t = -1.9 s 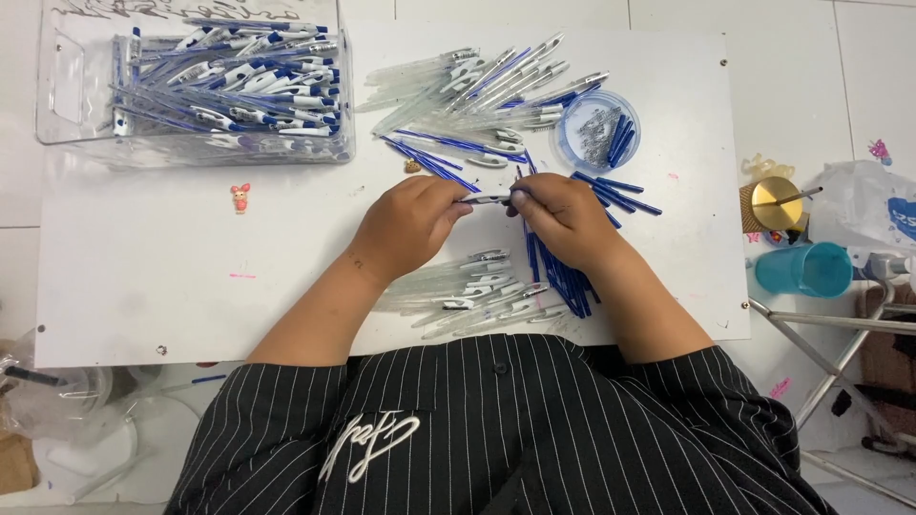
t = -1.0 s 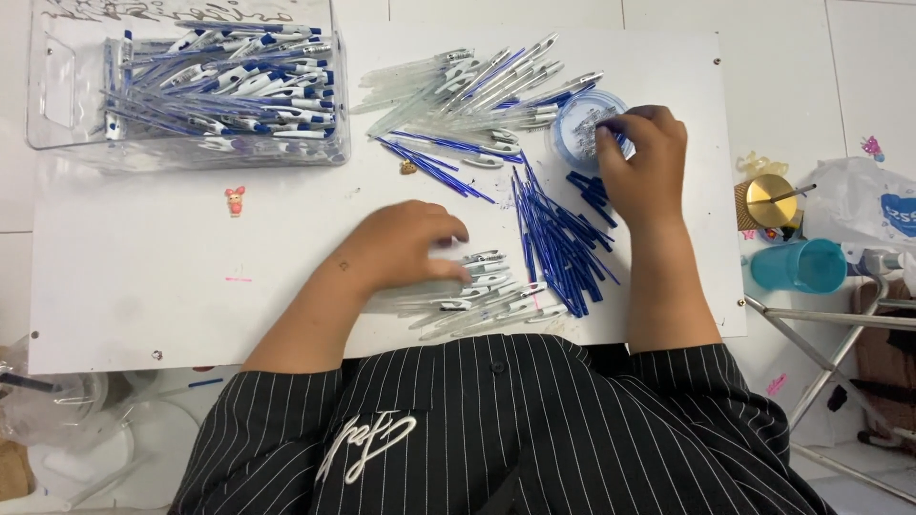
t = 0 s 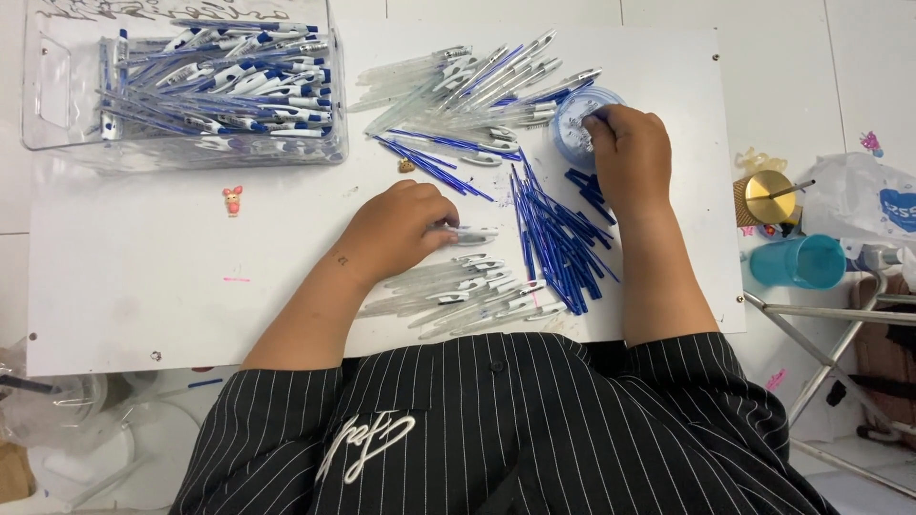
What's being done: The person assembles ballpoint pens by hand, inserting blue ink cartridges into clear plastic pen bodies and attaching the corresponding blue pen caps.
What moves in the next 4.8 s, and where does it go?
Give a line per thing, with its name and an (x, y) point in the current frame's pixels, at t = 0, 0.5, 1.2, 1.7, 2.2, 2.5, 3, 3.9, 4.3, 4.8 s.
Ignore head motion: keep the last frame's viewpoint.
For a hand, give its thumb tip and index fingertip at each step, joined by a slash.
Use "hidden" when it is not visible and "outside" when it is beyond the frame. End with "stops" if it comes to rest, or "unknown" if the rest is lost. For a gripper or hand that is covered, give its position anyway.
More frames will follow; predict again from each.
clear pen body with white clip: (441, 237) (446, 197) (443, 180) (438, 178) (441, 178) (433, 174) (444, 188) (432, 177) stops
thin blue ink cartridge: hidden hidden hidden hidden hidden (544, 180) (574, 159) hidden hidden hidden
left hand: (450, 239)/(454, 224) (452, 197)/(457, 188) (442, 187)/(443, 178) (439, 180)/(437, 174) (442, 181)/(440, 173) (435, 176)/(437, 172) (448, 189)/(453, 182) (436, 179)/(441, 175) stops
right hand: (591, 121)/(592, 125) (511, 187)/(510, 176) (518, 183)/(522, 167) (542, 186)/(543, 167) (536, 198)/(539, 185) (547, 172)/(535, 160) (562, 170)/(540, 164) (556, 184)/(556, 161) (545, 191)/(548, 173) (531, 189)/(523, 174)

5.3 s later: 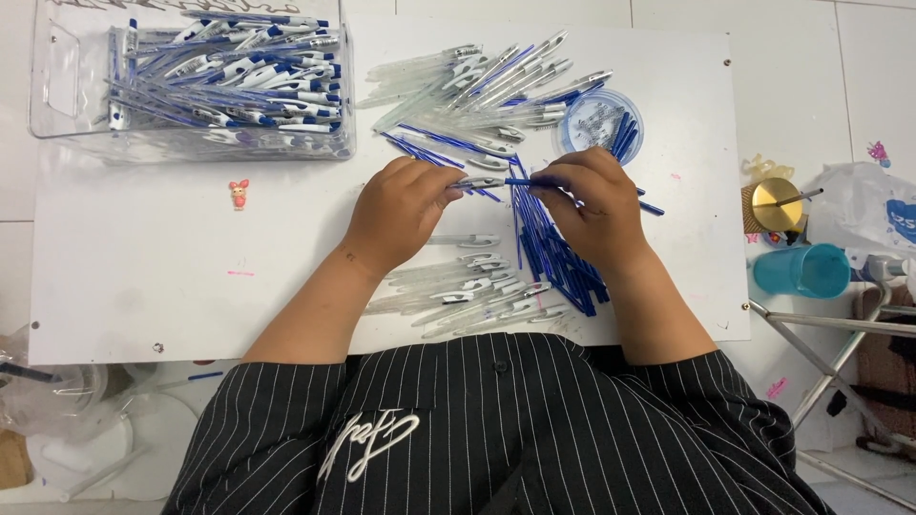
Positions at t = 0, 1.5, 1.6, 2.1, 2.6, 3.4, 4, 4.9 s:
clear pen body with white clip: (452, 186) (460, 190) (433, 157) hidden hidden hidden hidden hidden
bunch of clear pen bodies: (464, 292) (464, 292) (464, 292) (464, 292) (474, 287) (470, 243) stops
left hand: (456, 186)/(458, 175) (463, 196)/(466, 182) (435, 165)/(436, 151) (333, 118)/(346, 101) (488, 336)/(516, 239) (486, 289)/(507, 211) (436, 200)/(443, 183) (438, 176)/(438, 166)
right hand: (535, 179)/(533, 172) (523, 178)/(516, 171) (530, 172)/(539, 133) (558, 151)/(559, 131) (595, 149)/(602, 126) (602, 135)/(607, 124) (595, 142)/(587, 131) (612, 125)/(606, 116)

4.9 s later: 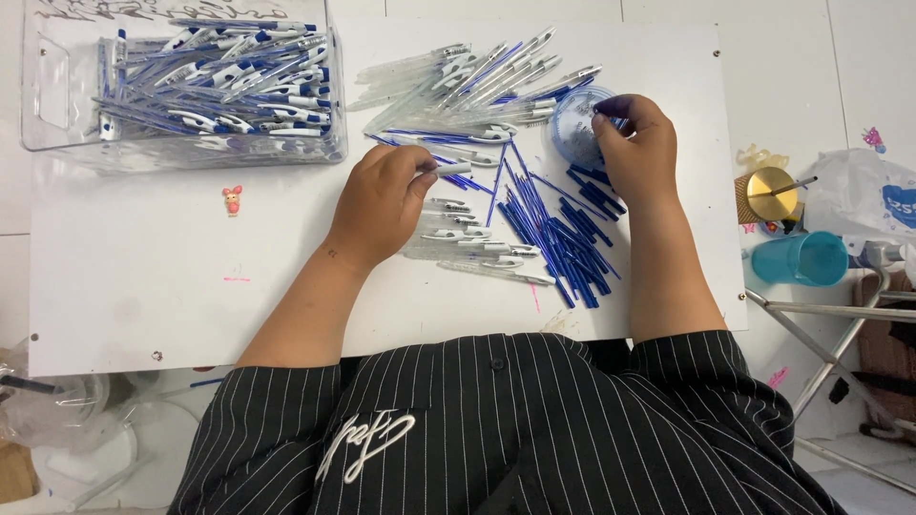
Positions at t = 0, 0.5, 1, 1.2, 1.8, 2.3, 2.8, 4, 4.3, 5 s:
clear pen body with white clip: (426, 172) (429, 171) (429, 172) (430, 171) (445, 183) (449, 190) (420, 156) (438, 171) (439, 176) (436, 169)
thin blue ink cartridge: (495, 186) (495, 186) (495, 186) (495, 186) (495, 186) (495, 186) (497, 188) (546, 159) (505, 172) hidden
left hand: (428, 177)/(427, 166) (431, 179)/(442, 162) (434, 172)/(442, 157) (433, 173)/(441, 158) (444, 180)/(459, 168) (447, 187)/(462, 177) (417, 159)/(429, 141) (432, 174)/(453, 156) (442, 178)/(460, 160) (434, 174)/(446, 153)
right hand: (600, 120)/(594, 111) (601, 114)/(608, 108) (598, 114)/(597, 110) (607, 116)/(599, 113) (504, 180)/(502, 168) (502, 188)/(499, 173) (505, 192)/(495, 185) (581, 151)/(590, 154) (521, 162)/(520, 164) (612, 137)/(622, 129)

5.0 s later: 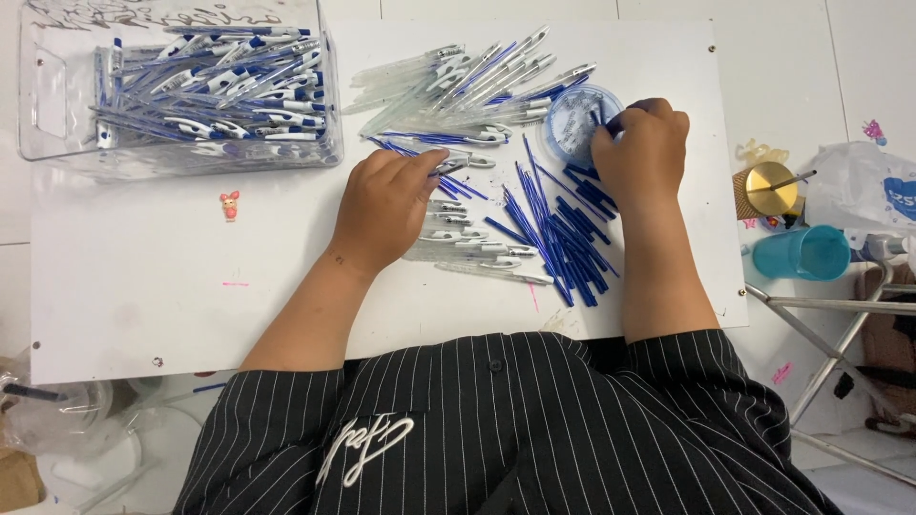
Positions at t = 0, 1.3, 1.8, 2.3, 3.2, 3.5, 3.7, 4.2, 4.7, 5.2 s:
clear pen body with white clip: (431, 172) (439, 184) (444, 190) (447, 195) (448, 195) (449, 200) (452, 200) (454, 184) (462, 188) hidden
blue pen cap piece: (604, 126) (510, 166) (508, 173) (503, 182) (503, 184) (507, 181) (510, 178) (517, 172) hidden hidden
left hand: (429, 177)/(440, 156) (444, 185)/(458, 161) (448, 199)/(456, 159) (452, 203)/(457, 170) (453, 202)/(459, 165) (458, 204)/(456, 178) (465, 204)/(461, 174) (446, 188)/(446, 180) (453, 194)/(453, 186) (229, 101)/(219, 64)
right hand: (608, 137)/(617, 128) (513, 163)/(522, 153) (500, 173)/(491, 170) (504, 169)/(497, 182) (512, 169)/(502, 181) (511, 172)/(505, 196) (519, 169)/(509, 199) (531, 156)/(516, 165) (534, 154)/(523, 181) (592, 118)/(591, 95)

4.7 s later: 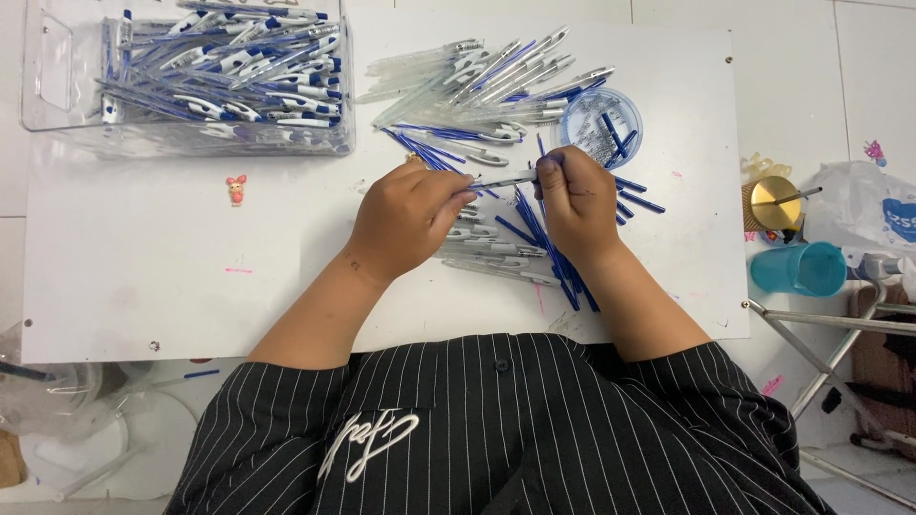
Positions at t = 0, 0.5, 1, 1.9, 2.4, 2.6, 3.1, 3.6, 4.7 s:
clear pen body with white clip: hidden (364, 254) (360, 242) (459, 172) (466, 181) (462, 169) (438, 150) (441, 159) (451, 173)
thin blue ink cartridge: hidden hidden hidden hidden hidden hidden (506, 179) (586, 136) hidden
left hand: (467, 191)/(468, 183) (244, 84)/(237, 45) (369, 244)/(358, 230) (469, 174)/(472, 157) (472, 184)/(477, 166) (469, 174)/(472, 158) (447, 155)/(442, 141) (451, 162)/(448, 148) (458, 178)/(459, 160)
right hand: (551, 155)/(537, 182) (611, 122)/(611, 99) (646, 118)/(646, 115) (563, 150)/(558, 145) (530, 171)/(523, 165) (512, 187)/(524, 131) (508, 183)/(508, 173) (665, 122)/(650, 135) (592, 196)/(592, 170)

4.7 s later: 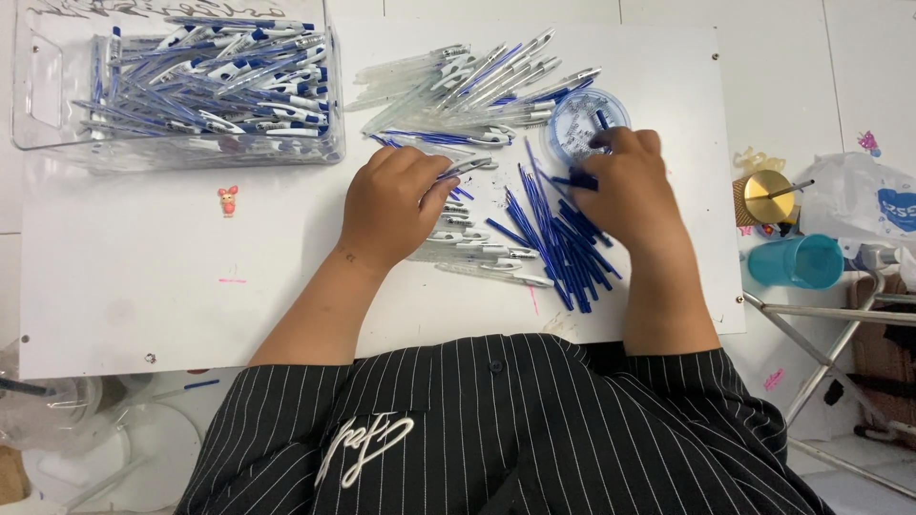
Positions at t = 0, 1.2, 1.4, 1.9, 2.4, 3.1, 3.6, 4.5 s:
clear pen body with white clip: (439, 175) (455, 193) (456, 186) (458, 191) hidden hidden hidden hidden
blue pen cap piece: (575, 182) (521, 190) (519, 179) (516, 187) hidden hidden hidden hidden
clear pen body with white clip: (405, 200) (405, 200) (405, 200) (405, 200) (405, 200) (420, 205) (434, 188) (448, 191)
left hand: (448, 180)/(447, 162) (465, 195)/(469, 180) (461, 191)/(463, 173) (464, 193)/(465, 180) (264, 82)/(256, 49) (429, 210)/(432, 192) (442, 195)/(446, 178) (456, 187)/(463, 179)
right hand: (582, 195)/(582, 169) (512, 186)/(508, 169) (525, 176)/(526, 160) (520, 177)/(514, 178) (564, 139)/(562, 121) (603, 138)/(602, 122) (590, 130)/(593, 117) (505, 185)/(499, 171)

